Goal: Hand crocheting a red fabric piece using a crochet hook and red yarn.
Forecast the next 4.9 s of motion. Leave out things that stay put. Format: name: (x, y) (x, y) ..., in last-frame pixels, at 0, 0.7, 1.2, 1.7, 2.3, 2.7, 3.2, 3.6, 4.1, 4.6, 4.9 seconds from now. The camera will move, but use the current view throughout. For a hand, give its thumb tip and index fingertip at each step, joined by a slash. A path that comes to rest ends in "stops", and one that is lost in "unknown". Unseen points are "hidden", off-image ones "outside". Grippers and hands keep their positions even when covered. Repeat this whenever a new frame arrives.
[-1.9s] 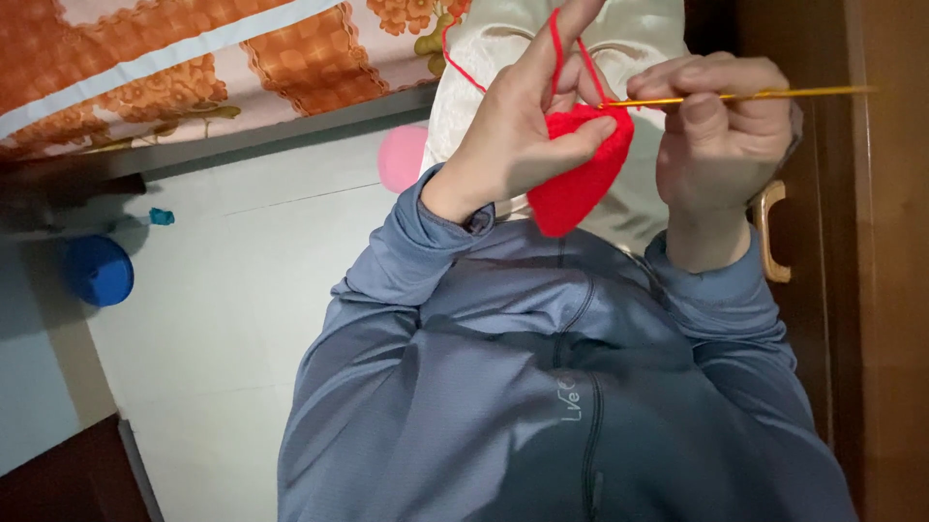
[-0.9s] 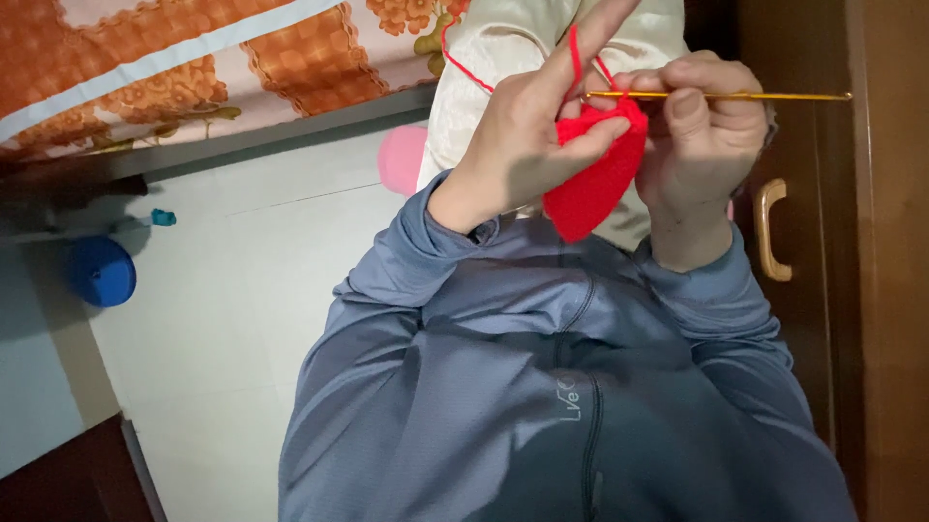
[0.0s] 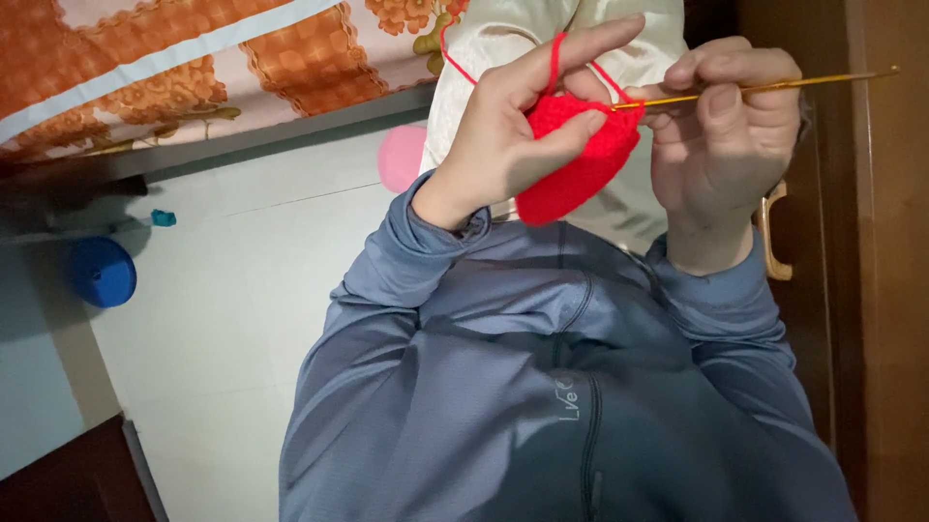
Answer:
gold crochet hook: (755, 88) (775, 96) (734, 152) (691, 169) (774, 144) (728, 112) (731, 79) (724, 78) (724, 105) (753, 128) (772, 132)
red crocheted piece with yarn: (578, 161) (582, 156) (603, 122) (594, 161) (583, 156) (600, 159) (631, 147) (617, 152) (588, 156) (581, 162) (571, 164)
left hand: (599, 114)/(629, 23) (593, 109)/(631, 25) (606, 71)/(637, 25) (629, 101)/outside (605, 99)/(635, 40) (621, 108)/(654, 45) (631, 95)/(676, 80) (636, 104)/(633, 13) (633, 121)/(621, 3) (619, 109)/(623, 12) (611, 114)/(636, 9)
right hand: (722, 86)/(710, 71) (717, 92)/(714, 66) (663, 108)/(650, 89) (663, 139)/(655, 139) (729, 124)/(716, 111) (696, 105)/(693, 91) (719, 71)/(722, 40) (716, 74)/(715, 50) (702, 100)/(697, 91) (700, 113)/(695, 102) (737, 118)/(697, 106)

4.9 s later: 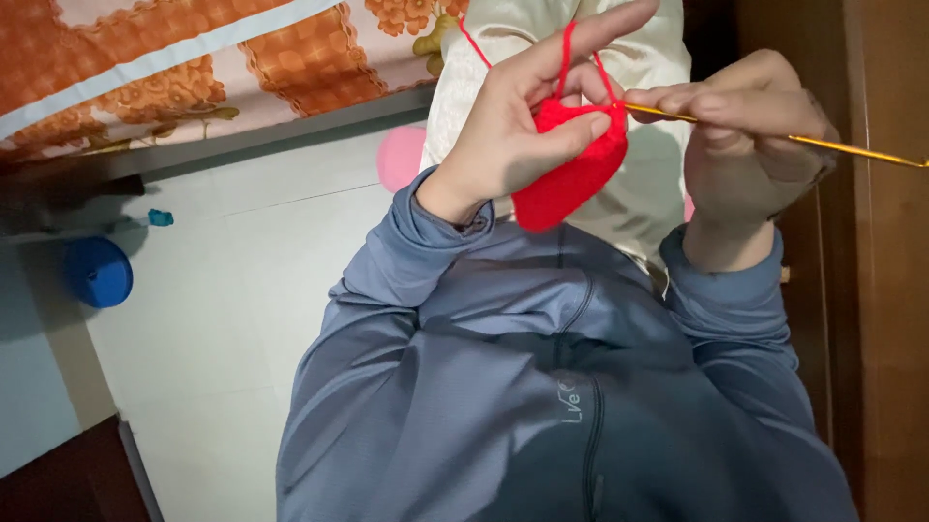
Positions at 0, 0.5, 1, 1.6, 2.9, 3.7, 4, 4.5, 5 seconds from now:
gold crochet hook: (772, 135) (778, 140) (761, 67) (745, 83) (714, 132) (797, 109) (874, 63) (768, 92) (743, 87)
red crocheted piece with yarn: (572, 165) (558, 168) (573, 153) (577, 152) (600, 169) (690, 58) (686, 113) (609, 135) (600, 156)
left hand: (613, 116)/(638, 11) (582, 138)/(663, 51) (606, 107)/(674, 38) (612, 79)/(645, 8) (641, 111)/(658, 22) (672, 86)/outside (666, 64)/outside (614, 79)/outside (612, 109)/outside
right hand: (737, 121)/(698, 109) (703, 105)/(681, 112) (726, 80)/(712, 68) (638, 122)/(610, 76) (654, 114)/(638, 104) (756, 71)/(753, 42) (824, 29)/(823, 16) (725, 86)/(706, 57) (713, 84)/(703, 69)

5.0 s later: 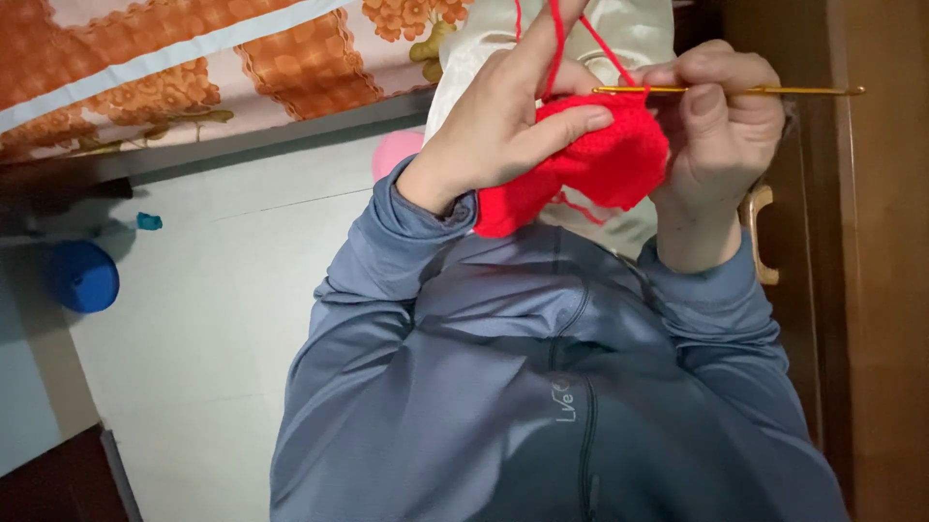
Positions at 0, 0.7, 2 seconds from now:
gold crochet hook: (729, 90) (739, 64) (680, 69)
red crocheted piece with yarn: (592, 157) (598, 105) (562, 123)
left hand: (604, 111)/outside (532, 79)/outside (532, 65)/(561, 52)
right hand: (700, 87)/(690, 72) (721, 59)/(716, 42) (605, 121)/(595, 106)

